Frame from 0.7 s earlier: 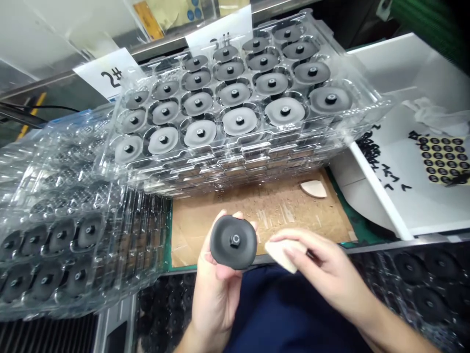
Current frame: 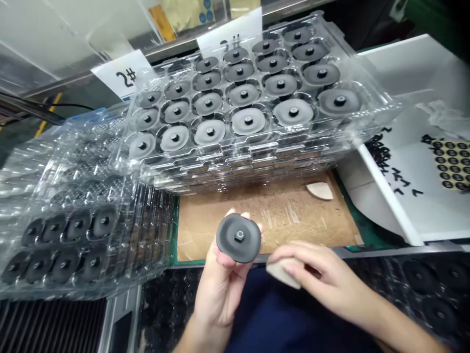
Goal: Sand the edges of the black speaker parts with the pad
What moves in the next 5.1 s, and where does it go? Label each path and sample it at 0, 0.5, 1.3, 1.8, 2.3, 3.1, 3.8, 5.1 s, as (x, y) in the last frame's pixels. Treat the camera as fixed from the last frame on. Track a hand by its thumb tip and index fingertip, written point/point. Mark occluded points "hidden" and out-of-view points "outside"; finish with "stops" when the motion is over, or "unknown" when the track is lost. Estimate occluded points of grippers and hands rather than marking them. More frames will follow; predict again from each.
black oval speaker part: (239, 237) (250, 249) (247, 245) (254, 259) (262, 276) (241, 231) (248, 236) (268, 269)
white wedge-shaped sanding pad: (284, 272) (256, 264) (251, 263) (282, 251) (279, 230) (278, 217) (258, 241) (264, 236)
left hand: (232, 250)/(234, 215) (258, 255)/(257, 223) (255, 253)/(248, 216) unknown
right hand: (282, 260)/(269, 263) (269, 270)/(246, 271) (258, 260)/(239, 254) (289, 254)/(268, 247) (256, 247)/(236, 254) (278, 222)/(273, 212) (250, 239)/(235, 241) (291, 233)/(272, 226)

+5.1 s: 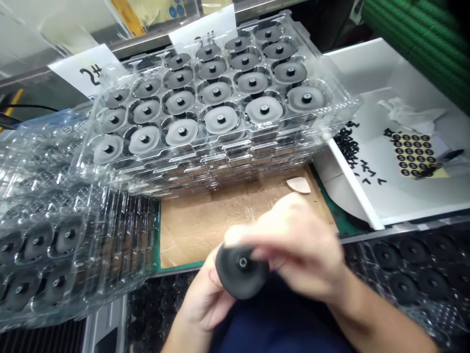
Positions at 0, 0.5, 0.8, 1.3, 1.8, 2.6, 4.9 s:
black oval speaker part: (242, 269) (244, 261) (240, 259) (214, 232) (222, 243) outside hidden
white wedge-shaped sanding pad: (236, 236) (249, 233) (243, 231) (258, 239) (234, 255) hidden hidden
left hand: (228, 271)/(242, 233) (243, 259)/(250, 235) (241, 257)/(245, 228) (202, 241)/(209, 214) (223, 241)/(225, 222) outside (60, 84)/(71, 59)
right hand: (262, 231)/(245, 225) (246, 236)/(228, 244) (241, 236)/(223, 244) (257, 228)/(253, 231) (216, 246)/(203, 255) outside unknown

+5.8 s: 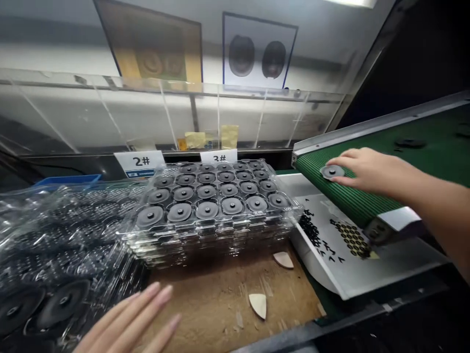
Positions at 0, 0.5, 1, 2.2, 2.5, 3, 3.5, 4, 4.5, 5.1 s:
black oval speaker part: (332, 173) (326, 165) (279, 316) (235, 308) (235, 321) (238, 323) outside (255, 335) (239, 308) (240, 312)
white wedge-shaped sanding pad: (258, 305) (258, 305) (258, 305) (251, 271) (238, 292) (243, 303) (261, 308) (259, 304) (264, 283) (256, 304)
right hand: (330, 177)/(328, 165) (314, 173)/(316, 156) (278, 301)/(258, 294) (249, 276)/(243, 268) (236, 295)/(224, 302) (252, 309)/(238, 311) (261, 313)/(248, 325) (262, 300)/(251, 293) (261, 287)/(253, 274) (250, 305)/(237, 309)

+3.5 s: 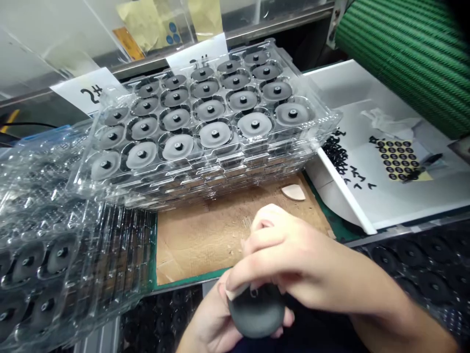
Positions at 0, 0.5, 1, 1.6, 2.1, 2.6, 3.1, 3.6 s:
black oval speaker part: (256, 304) (241, 275) (230, 245) (227, 252) (224, 258) (219, 248) (216, 242) (228, 261)
white wedge-shaped sanding pad: (236, 290) (258, 238) (262, 224) (239, 272) (236, 264) (265, 244) (262, 253) (226, 254)
left hand: (256, 273)/(271, 295) (222, 275)/(249, 249) (219, 250)/(225, 228) (224, 268)/(226, 231) (217, 269)/(219, 231) (196, 254)/(206, 224) (204, 251)/(209, 224) (230, 259)/(227, 237)
right hand: (238, 292)/(218, 306) (261, 234)/(250, 228) (258, 227)/(250, 214) (231, 267)/(213, 271) (257, 272)/(234, 266) (261, 247)/(248, 240) (258, 250)/(252, 244) (227, 253)/(212, 254)

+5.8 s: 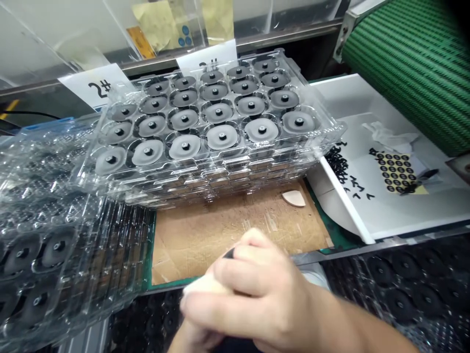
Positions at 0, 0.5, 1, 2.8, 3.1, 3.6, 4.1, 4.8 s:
black oval speaker part: hidden (217, 268) (215, 256) (229, 279) (224, 268) (238, 284) (245, 298) (234, 261)
white wedge-shaped sanding pad: (206, 287) (219, 243) (227, 227) (233, 224) (262, 261) (247, 268) (254, 261) (266, 250)
right hand: (237, 268)/(214, 281) (230, 251)/(205, 253) (239, 233)/(223, 227) (245, 234)/(227, 233) (259, 259)/(251, 253) (244, 261)/(225, 276) (248, 290)/(228, 298) (266, 253)/(251, 237)

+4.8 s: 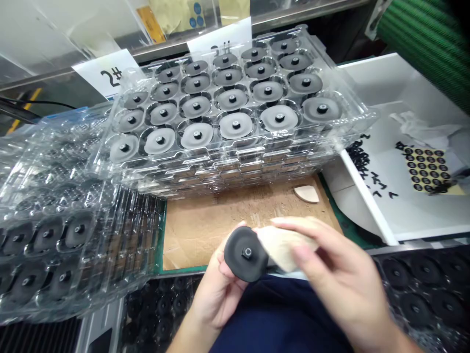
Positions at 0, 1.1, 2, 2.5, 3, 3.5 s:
black oval speaker part: (246, 254) (234, 260) (248, 267) (233, 255) (220, 244) (224, 253)
white wedge-shaped sanding pad: (283, 246) (276, 241) (251, 240) (202, 256) (257, 216) (214, 269)
left hand: (231, 259)/(241, 228) (210, 261)/(238, 233) (240, 264)/(253, 248) unknown
right hand: (283, 249)/(267, 232) (276, 237)/(267, 231) (245, 250)/(225, 258) (233, 248)/(212, 250) (254, 227)/(245, 214) (225, 265)/(205, 256)

